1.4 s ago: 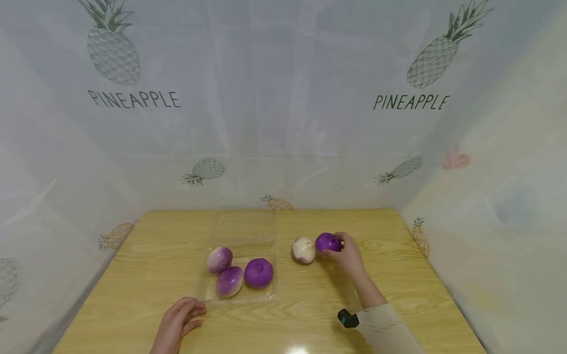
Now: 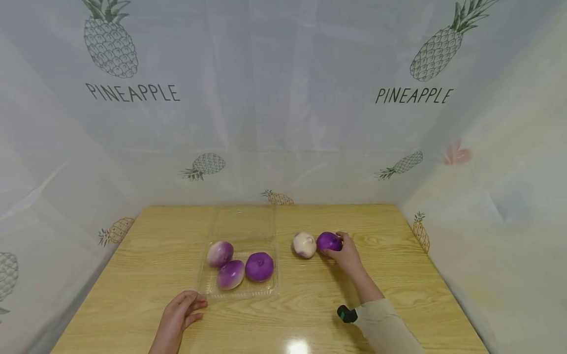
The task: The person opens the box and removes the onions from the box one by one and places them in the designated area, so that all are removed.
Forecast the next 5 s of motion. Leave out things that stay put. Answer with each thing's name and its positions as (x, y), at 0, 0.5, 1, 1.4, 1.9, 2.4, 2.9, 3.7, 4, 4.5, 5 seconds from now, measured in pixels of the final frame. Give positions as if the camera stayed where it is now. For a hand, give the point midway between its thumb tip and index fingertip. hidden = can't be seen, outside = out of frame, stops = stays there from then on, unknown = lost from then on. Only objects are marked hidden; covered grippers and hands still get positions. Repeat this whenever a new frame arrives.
white and purple onion: (230, 274) (230, 274) (230, 274) (230, 274) (230, 274) (230, 274) (231, 276) (231, 277) (233, 273) (255, 256) (285, 246)
right hand: (334, 244) (331, 237) (300, 241) (272, 248) (245, 264) (231, 277) (227, 279) (228, 281) (229, 277) (251, 260) (283, 246)

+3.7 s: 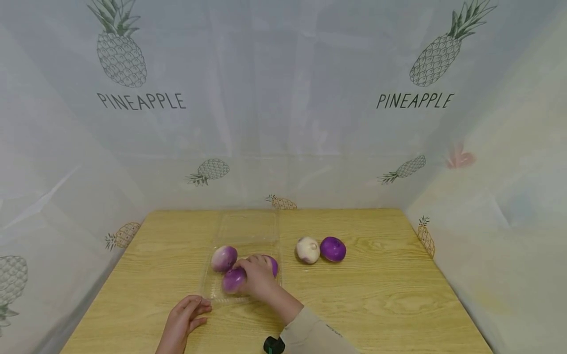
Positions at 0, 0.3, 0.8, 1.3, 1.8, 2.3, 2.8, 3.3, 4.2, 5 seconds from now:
white and purple onion: (235, 280) (237, 276) (259, 259) (288, 250) (314, 246) (338, 238) (350, 238) (357, 241) (358, 246) (357, 248)
right hand: (232, 284) (233, 280) (255, 263) (286, 250) (314, 244) (340, 235) (352, 234) (359, 236) (363, 241) (363, 243)

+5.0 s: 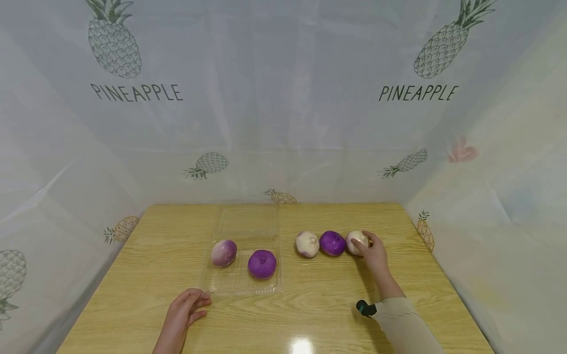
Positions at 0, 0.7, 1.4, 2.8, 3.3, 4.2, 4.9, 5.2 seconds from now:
right hand: (363, 238) (356, 232) (313, 237) (264, 252) (259, 261) (258, 266) stops

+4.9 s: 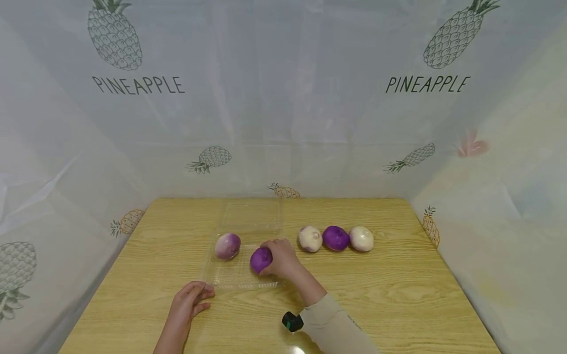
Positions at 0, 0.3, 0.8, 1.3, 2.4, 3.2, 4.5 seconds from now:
purple onion: (262, 260) (262, 259) (262, 254) (276, 246) (324, 240) (351, 243) (388, 247)
right hand: (261, 265) (259, 263) (260, 256) (275, 246) (325, 240) (351, 243) (390, 247)

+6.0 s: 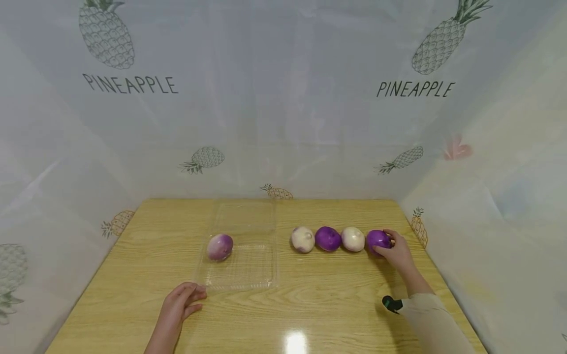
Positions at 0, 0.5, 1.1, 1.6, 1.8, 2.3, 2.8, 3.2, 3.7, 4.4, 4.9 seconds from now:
purple onion: (378, 243) (377, 231) (415, 258) (422, 243) stops
left hand: (197, 290) (197, 289) (206, 319) (205, 319) (205, 316) (213, 300) stops
right hand: (383, 241) (382, 238) (391, 243) (390, 235) (381, 229) (347, 220) (319, 229) (297, 235) (272, 241) (246, 248) (233, 255)

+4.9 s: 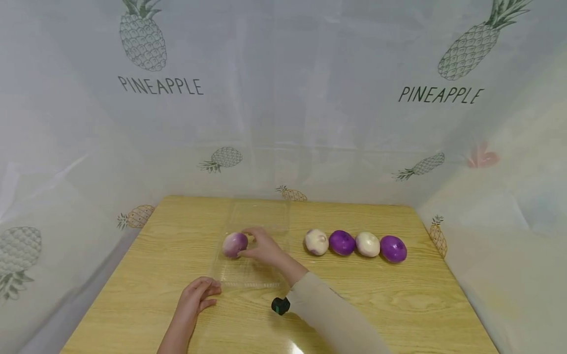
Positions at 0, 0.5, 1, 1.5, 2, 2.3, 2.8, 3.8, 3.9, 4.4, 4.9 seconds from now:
white and purple onion: (235, 245) (236, 245) (236, 246) (236, 252) (237, 256) (238, 258) (240, 259) (265, 254) (267, 255) (280, 254) (298, 251)
right hand: (238, 246) (233, 246) (231, 247) (233, 252) (235, 258) (235, 261) (239, 264) (257, 256) (260, 256) (274, 257) (292, 254)

